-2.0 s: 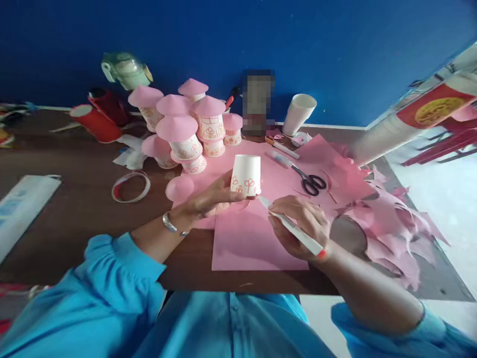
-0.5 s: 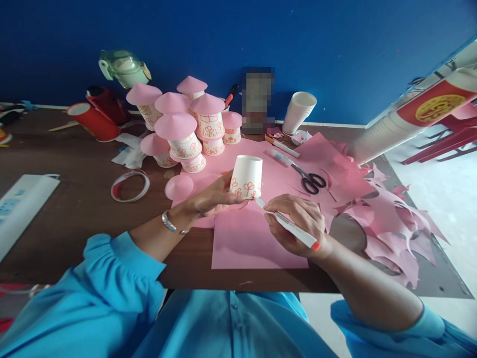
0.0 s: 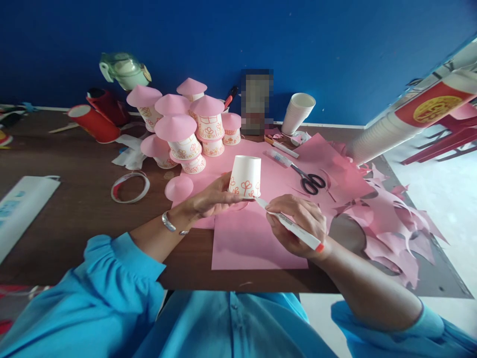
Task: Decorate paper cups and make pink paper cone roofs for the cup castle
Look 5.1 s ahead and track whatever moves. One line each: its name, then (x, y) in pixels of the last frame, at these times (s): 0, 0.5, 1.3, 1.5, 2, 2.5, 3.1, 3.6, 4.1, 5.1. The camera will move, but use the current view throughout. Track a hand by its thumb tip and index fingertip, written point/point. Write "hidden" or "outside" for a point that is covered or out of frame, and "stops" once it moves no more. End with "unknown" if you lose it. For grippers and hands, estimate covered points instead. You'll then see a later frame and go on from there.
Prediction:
white marker with red end: (291, 225) (291, 223) (296, 223) (294, 214) (284, 219) (284, 219) (289, 222) stops
left hand: (247, 199)/(253, 184) (249, 200)/(253, 188) (246, 198)/(253, 180) (243, 192)/(253, 168) (251, 199)/(253, 175) (248, 199)/(255, 185) (251, 200)/(256, 189) (252, 202)/(254, 194) (251, 203)/(251, 196) (248, 203)/(251, 198)
right hand: (270, 214)/(266, 215) (270, 212)/(268, 210) (274, 212)/(270, 209) (277, 208)/(273, 196) (269, 214)/(263, 205) (268, 215)/(262, 205) (271, 214)/(264, 210) stops

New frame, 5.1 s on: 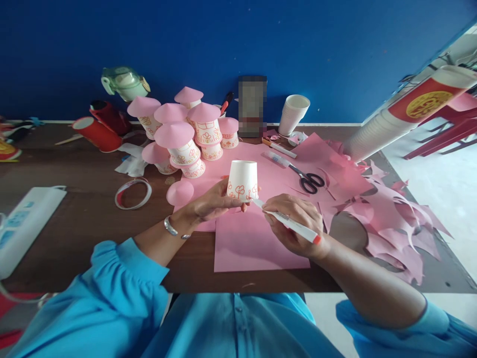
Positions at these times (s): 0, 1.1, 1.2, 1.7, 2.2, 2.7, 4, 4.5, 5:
white marker with red end: (287, 221) (289, 221) (291, 222) (290, 228) (289, 228) (282, 175) (277, 181) (276, 183) (277, 188)
left hand: (247, 205)/(250, 200) (246, 205)/(253, 194) (246, 203)/(254, 190) (247, 206)/(250, 192) (250, 207)/(250, 189) (257, 203)/(240, 169) (237, 181)/(239, 167) (240, 181)/(232, 166) (239, 179)/(234, 166)
right hand: (268, 215)/(262, 211) (270, 215)/(263, 215) (271, 215)/(264, 213) (269, 218)/(263, 214) (267, 221)/(263, 216) (263, 201)/(266, 169) (263, 194)/(264, 172) (264, 193)/(264, 178) (265, 192)/(260, 179)

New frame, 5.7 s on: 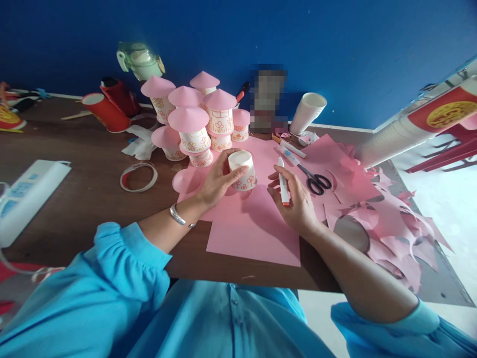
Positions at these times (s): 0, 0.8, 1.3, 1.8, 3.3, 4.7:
white marker with red end: (283, 182) (282, 212) (275, 213) (274, 212) (277, 210) (272, 213)
right hand: (271, 189)/(271, 168) (268, 206)/(266, 202) (264, 209)/(260, 203) (264, 208)/(256, 198) (266, 205)/(262, 204) (262, 208)/(254, 203)

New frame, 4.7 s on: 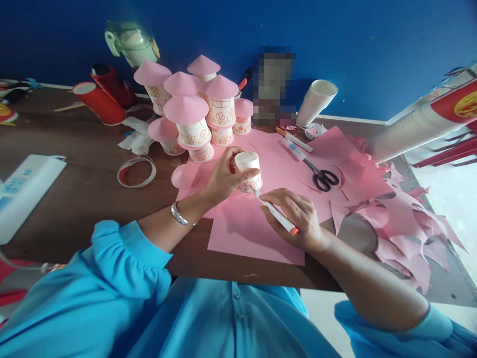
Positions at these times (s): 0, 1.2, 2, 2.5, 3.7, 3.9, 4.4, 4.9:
white marker with red end: (277, 212) (292, 207) (284, 211) (281, 209) (277, 213) (279, 213) (285, 209) (284, 209)
left hand: (261, 170)/(244, 158) (250, 161)/(247, 151) (245, 160)/(253, 152) stops
right hand: (265, 206)/(258, 201) (278, 202)/(274, 194) (270, 206)/(266, 200) (270, 204)/(264, 197) (267, 207)/(261, 205) (268, 207)/(263, 205) (273, 203)/(267, 198) (273, 203)/(267, 199)

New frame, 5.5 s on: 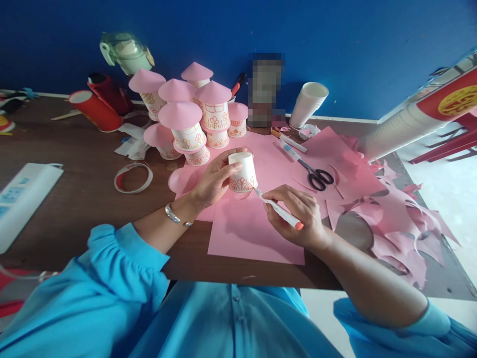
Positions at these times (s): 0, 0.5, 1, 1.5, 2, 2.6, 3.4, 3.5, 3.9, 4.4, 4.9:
right hand: (269, 203)/(263, 202) (270, 203)/(263, 201) (268, 208)/(264, 206) (270, 205)/(265, 204) (265, 206)/(258, 201) (264, 205)/(258, 200) (261, 211)/(255, 209) (261, 211)/(255, 209) (266, 208)/(258, 203) (268, 209)/(260, 204) (267, 209)/(262, 207)

